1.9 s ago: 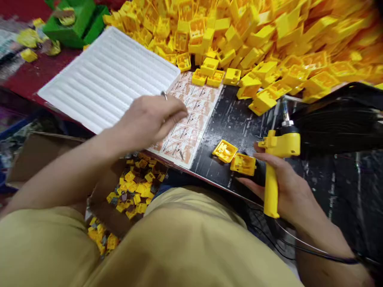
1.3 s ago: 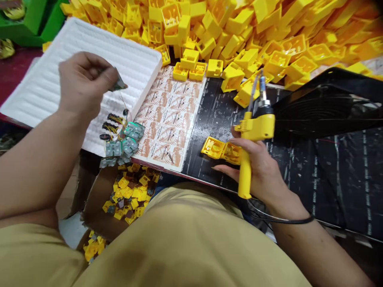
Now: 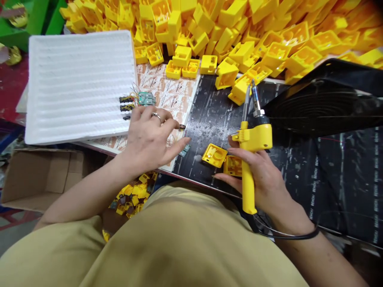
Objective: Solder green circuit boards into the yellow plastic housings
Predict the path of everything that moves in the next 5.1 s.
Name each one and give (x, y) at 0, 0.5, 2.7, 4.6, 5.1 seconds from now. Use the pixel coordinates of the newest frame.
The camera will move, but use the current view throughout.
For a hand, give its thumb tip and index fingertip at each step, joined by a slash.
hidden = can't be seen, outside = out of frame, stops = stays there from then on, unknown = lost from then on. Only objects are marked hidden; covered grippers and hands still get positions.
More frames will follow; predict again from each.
yellow soldering gun: (254, 140) (232, 138) (279, 181) (252, 181) hidden
left hand: (189, 138)/(179, 130) (187, 136)/(189, 129) (198, 156)/(202, 140) (204, 147)/(200, 149) (203, 147)/(201, 148)
right hand: (217, 173)/(228, 150) (212, 166)/(214, 149) (283, 194)/(299, 178) (256, 199)/(265, 204) unknown

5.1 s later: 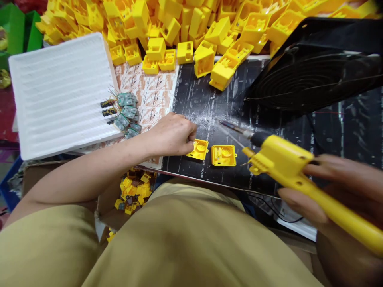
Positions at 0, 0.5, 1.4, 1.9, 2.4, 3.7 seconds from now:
yellow soldering gun: hidden hidden (230, 127) (238, 146) (248, 169) (252, 178)
yellow plastic housing: (223, 155) (223, 155) (206, 147) stops
green circuit board: hidden hidden (50, 79) (188, 138) hidden (187, 146)
left hand: (187, 141)/(186, 143) (195, 159)/(209, 137) (49, 46)/(66, 65) (192, 139)/(191, 141) (197, 136)/(194, 138) (192, 147)/(189, 150)

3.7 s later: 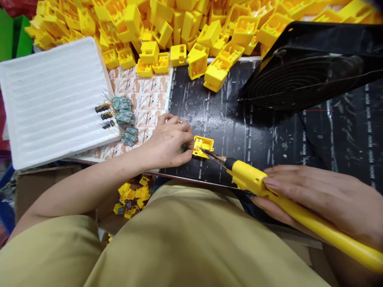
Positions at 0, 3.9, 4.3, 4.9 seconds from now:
yellow soldering gun: (248, 178) hidden hidden (240, 118)
yellow plastic housing: hidden (218, 80) (198, 130) (219, 143)
yellow plastic housing: hidden hidden (164, 123) (164, 108)
yellow plastic housing: hidden (194, 67) (179, 105) (179, 105)
left hand: (190, 148)/(187, 152) (212, 99)/(222, 82) (161, 149)/(171, 125) (189, 142)/(189, 124)

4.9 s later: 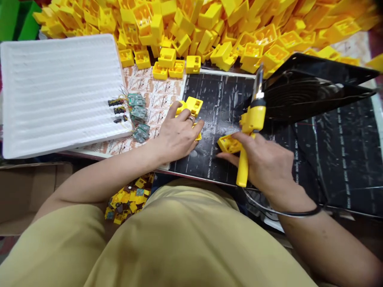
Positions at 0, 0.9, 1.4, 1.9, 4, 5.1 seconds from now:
yellow soldering gun: (253, 122) (214, 138) (241, 130) (245, 132) (222, 172) (236, 162)
yellow plastic housing: (174, 145) (178, 140) (185, 153) stops
yellow plastic housing: (197, 135) (197, 154) (205, 152) stops
yellow plastic housing: (229, 144) (224, 151) (220, 155) stops
green circuit board: hidden hidden (140, 129) (93, 89) hidden (166, 156)
left hand: (202, 142)/(201, 126) (184, 150)/(182, 132) (149, 139)/(152, 132) (107, 100)/(104, 101) (175, 147)/(176, 148) (173, 143)/(176, 144)
right hand: (220, 153)/(233, 136) (194, 168)/(200, 151) (211, 162)/(214, 145) (224, 157)/(224, 141) (227, 185)/(227, 174) (244, 175)/(249, 156)

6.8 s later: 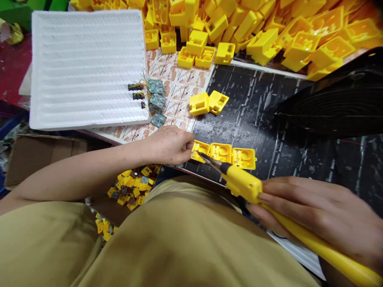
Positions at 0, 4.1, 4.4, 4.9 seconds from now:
yellow soldering gun: (244, 184) (229, 191) (225, 190) (256, 181)
right hand: (254, 199)/(262, 202) (239, 206)/(240, 206) (230, 205)/(233, 206) (262, 200)/(288, 181)

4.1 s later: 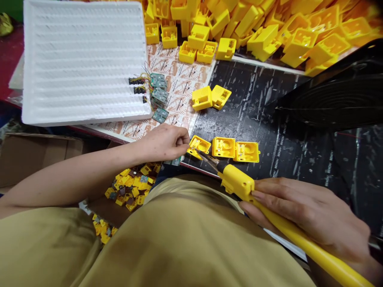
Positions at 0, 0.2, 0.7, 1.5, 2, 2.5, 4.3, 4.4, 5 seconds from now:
yellow soldering gun: (238, 183) (234, 181) (264, 171) (226, 127) (269, 144) hidden (271, 130) (271, 129) (264, 122)
green circuit board: (175, 160) (175, 160) (176, 160) (180, 148) (183, 141) hidden hidden (176, 146) (176, 146)
left hand: (183, 146)/(183, 149) (183, 146)/(183, 149) (182, 147)/(183, 149) (184, 151)/(183, 150) (189, 140)/(192, 140) (192, 139)/(190, 140) (194, 135)/(198, 110) (180, 99)/(179, 83) (173, 65)/(170, 66)
right hand: (249, 196)/(250, 196) (240, 196)/(242, 198) (270, 191)/(300, 167) (202, 161)/(207, 145) (233, 173)/(237, 165) unknown

